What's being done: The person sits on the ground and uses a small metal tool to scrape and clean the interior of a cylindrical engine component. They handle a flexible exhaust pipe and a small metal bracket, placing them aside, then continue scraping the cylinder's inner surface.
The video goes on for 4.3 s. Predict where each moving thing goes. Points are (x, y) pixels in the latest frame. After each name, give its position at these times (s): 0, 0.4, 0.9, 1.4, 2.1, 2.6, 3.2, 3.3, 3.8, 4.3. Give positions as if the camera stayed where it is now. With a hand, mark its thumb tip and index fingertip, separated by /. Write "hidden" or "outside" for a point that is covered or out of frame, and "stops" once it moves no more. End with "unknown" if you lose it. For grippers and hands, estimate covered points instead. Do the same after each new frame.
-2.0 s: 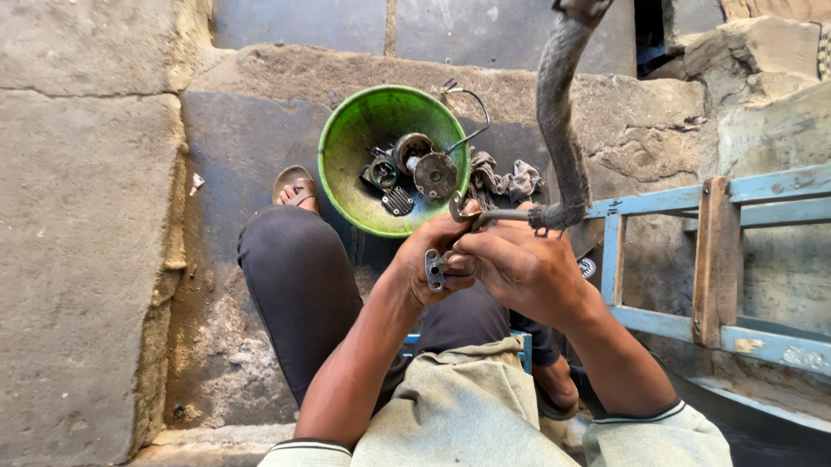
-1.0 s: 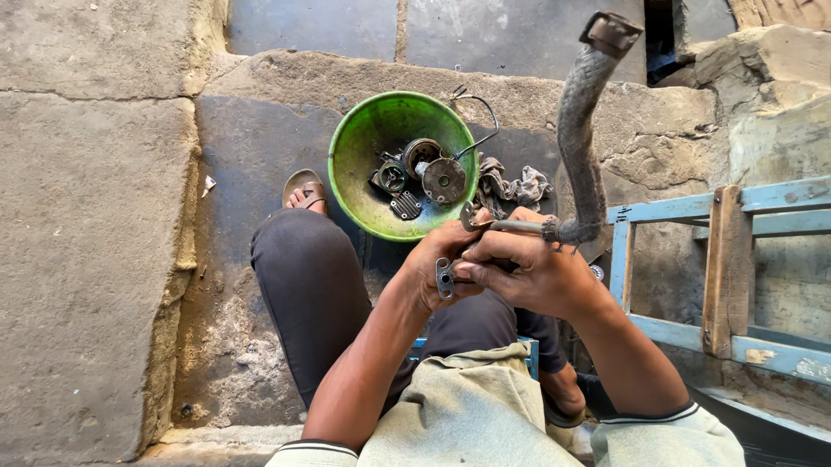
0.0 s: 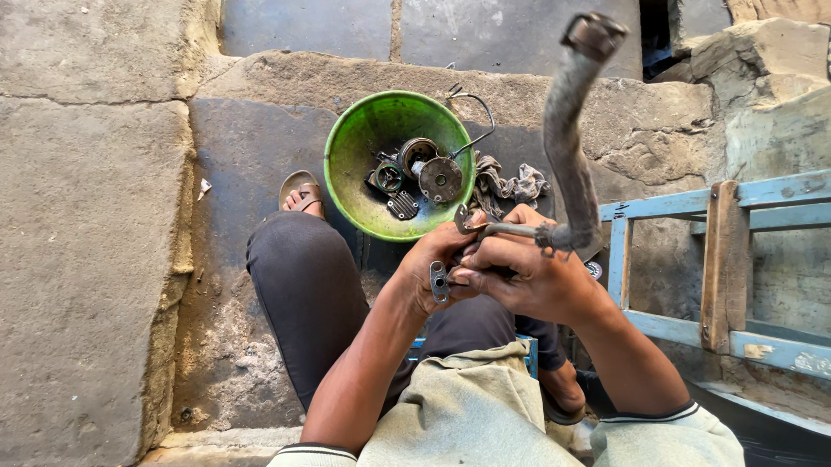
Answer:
braided hose with flanged metal pipe: (579, 201) (574, 197) (578, 196) (564, 174) (488, 125) (536, 173) (560, 179) (563, 180) (531, 172) (501, 193)
left hand: (473, 210)/(477, 237) (469, 213)/(473, 235) (472, 206)/(471, 240) (462, 201)/(459, 238) (401, 189)/(413, 232) (417, 194)/(426, 235) (428, 194)/(432, 235) (428, 194)/(432, 235) (421, 192)/(427, 234) (409, 186)/(421, 231)
right hand: (461, 284)/(476, 273) (459, 274)/(474, 262) (460, 283)/(475, 267) (457, 283)/(473, 270) (460, 278)/(474, 267) (469, 276)/(479, 261) (467, 276)/(467, 266) (470, 277)/(465, 266) (478, 255)/(477, 254) (460, 270)/(467, 261)

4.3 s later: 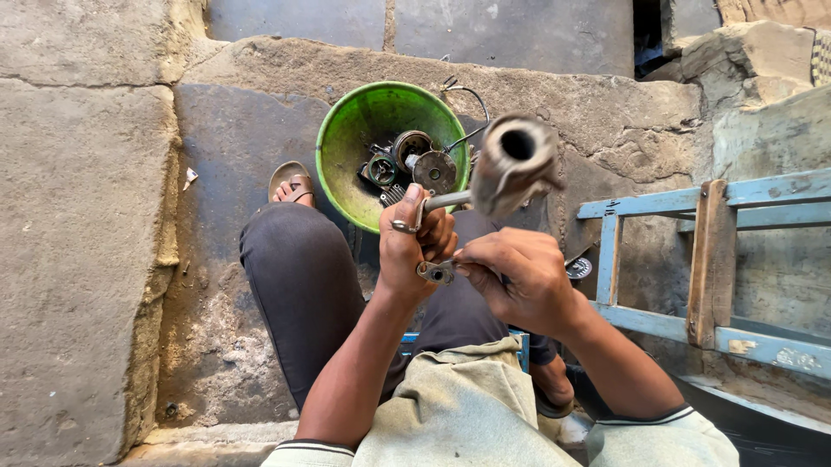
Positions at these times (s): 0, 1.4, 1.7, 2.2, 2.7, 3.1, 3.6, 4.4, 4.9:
braided hose with flanged metal pipe: (500, 188) (514, 207) (529, 187) (539, 184) (547, 174) (542, 170) (540, 165) (528, 142) (505, 128)
left hand: (407, 179)/(418, 225) (426, 192)/(423, 235) (430, 192)/(426, 234) (438, 192)/(431, 236) (442, 194)/(436, 232) (440, 192)/(430, 237) (440, 190)/(431, 233) (424, 182)/(421, 231) (409, 181)/(408, 231)
right hand: (458, 265)/(466, 256) (461, 266)/(442, 260) (467, 265)/(449, 257) (472, 269)/(449, 261) (465, 271)/(448, 260) (476, 273)/(455, 265) (477, 276)/(457, 263) (476, 270)/(462, 261) (472, 289)/(455, 275)

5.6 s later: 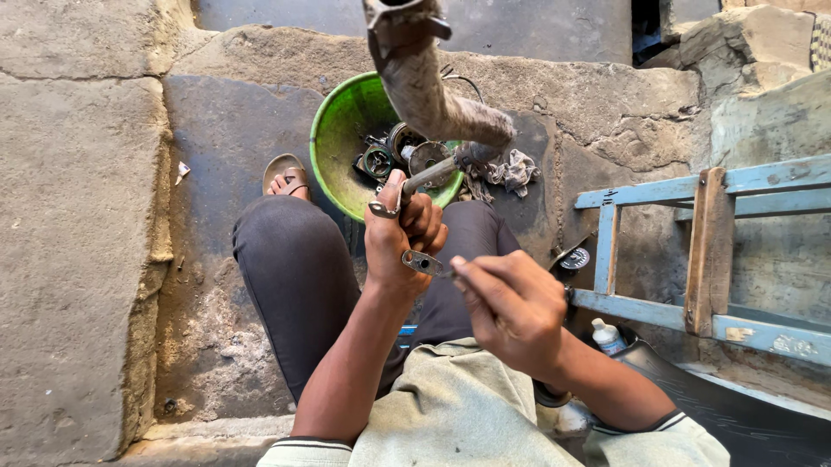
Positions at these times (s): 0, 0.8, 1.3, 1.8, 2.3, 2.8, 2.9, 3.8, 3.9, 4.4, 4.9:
braided hose with flanged metal pipe: (474, 123) (411, 151) (561, 146) (583, 145) (595, 142) (594, 137) (600, 141) (580, 147) (582, 145) (595, 151) (553, 124)
left hand: (390, 173)/(396, 223) (368, 192)/(388, 235) (418, 176)/(418, 231) (430, 178)/(428, 228) (439, 177)/(433, 226) (438, 176)/(433, 226) (442, 178)/(436, 224) (453, 180)/(444, 219) (455, 185)/(454, 210) (460, 181)/(456, 212) (446, 175)/(438, 208)
right hand: (459, 274)/(458, 257) (458, 271)/(471, 258) (467, 256)/(457, 255) (471, 250)/(454, 246) (465, 259)/(450, 263) (468, 260)/(449, 268) (468, 263)/(446, 268) (455, 265)/(432, 260) (457, 256)/(437, 248) (470, 268)/(438, 262) (440, 254)/(424, 250)

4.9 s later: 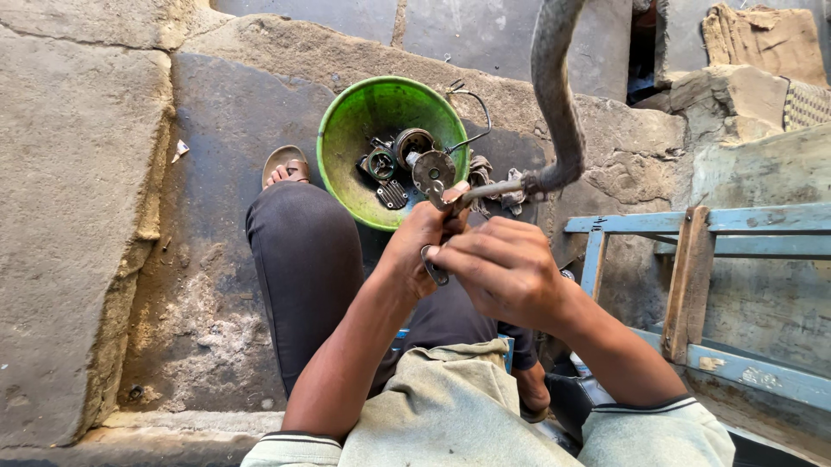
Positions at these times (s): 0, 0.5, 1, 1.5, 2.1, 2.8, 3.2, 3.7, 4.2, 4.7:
braided hose with flanged metal pipe: (567, 145) (590, 162) (602, 169) (596, 154) (596, 158) (605, 156) (596, 140) (463, 133) (508, 173) (519, 168)
small flat metal scraper blade: hidden hidden (445, 281) (453, 264) hidden hidden (456, 247) (456, 281) (455, 308) (456, 307)
left hand: (459, 182)/(447, 214) (462, 185)/(464, 215) (468, 192)/(473, 219) (458, 183)/(444, 224) (461, 183)/(448, 224) (462, 185)/(460, 220) (453, 178)/(448, 215) (376, 182)/(392, 229) (373, 192)/(393, 234) (374, 192)/(400, 236)
right hand: (450, 257)/(438, 250) (467, 268)/(442, 259) (462, 264)/(441, 259) (477, 254)/(461, 246) (460, 272)/(442, 257) (471, 276)/(447, 259) (489, 245)/(475, 237) (462, 291)/(467, 281) stops

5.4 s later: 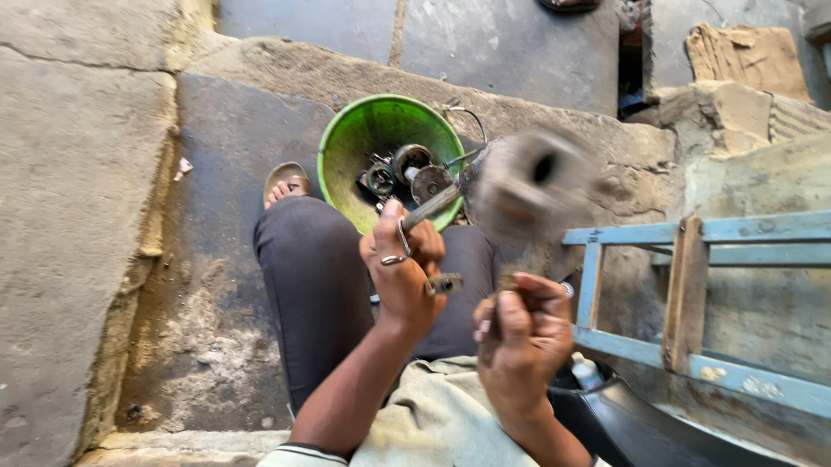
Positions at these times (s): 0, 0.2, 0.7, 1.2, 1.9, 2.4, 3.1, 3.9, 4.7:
braided hose with flanged metal pipe: (500, 182) (465, 259) (512, 304) (488, 337) (445, 311) (449, 294) (613, 231) (651, 234) (625, 231)
small flat metal scraper blade: (495, 318) (531, 302) hidden hidden (487, 337) (474, 336) (455, 333) hidden (472, 330)
left hand: (386, 206)/(405, 254) (450, 315)/(449, 322) (416, 273)/(434, 337) (412, 297)/(424, 359) (370, 263)/(406, 303) (378, 243)/(405, 262) (472, 234)/(459, 293) (490, 240)/(508, 285) (484, 236)/(477, 278)
right hand: (508, 297)/(518, 283) (548, 285)/(560, 267) (541, 312)/(566, 279) (555, 355)/(573, 319) (493, 345)/(505, 328) (470, 339)/(482, 317) (508, 337)/(475, 322) (518, 337)/(469, 324) (495, 337)/(486, 319)

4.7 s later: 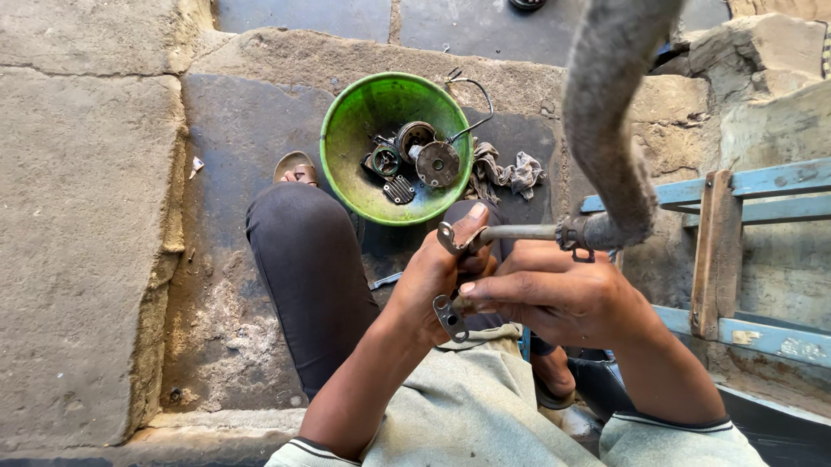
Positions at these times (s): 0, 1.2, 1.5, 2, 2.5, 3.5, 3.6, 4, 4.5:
braided hose with flanged metal pipe: (621, 188) (634, 171) (610, 170) (600, 166) (599, 172) (412, 189) (397, 194) (380, 205) (416, 192)
small flat metal scraper blade: (461, 302) (470, 288) (471, 284) (463, 273) (462, 274) (463, 273) (459, 272) (449, 271) (450, 262)
left hand: (473, 206)/(469, 250) (490, 187)/(468, 236) (495, 186)/(472, 238) (480, 192)/(465, 235) (478, 189)/(468, 227) (359, 204)/(399, 236) (353, 200)/(400, 231) (341, 199)/(397, 222) (348, 196)/(391, 225)
right hand: (488, 308)/(473, 290) (494, 299)/(480, 283) (495, 293)/(476, 270) (487, 283)/(471, 267) (486, 283)/(474, 265) (470, 282)/(478, 262) (464, 285)/(471, 266) (458, 285)/(465, 261) (444, 278)/(466, 245)

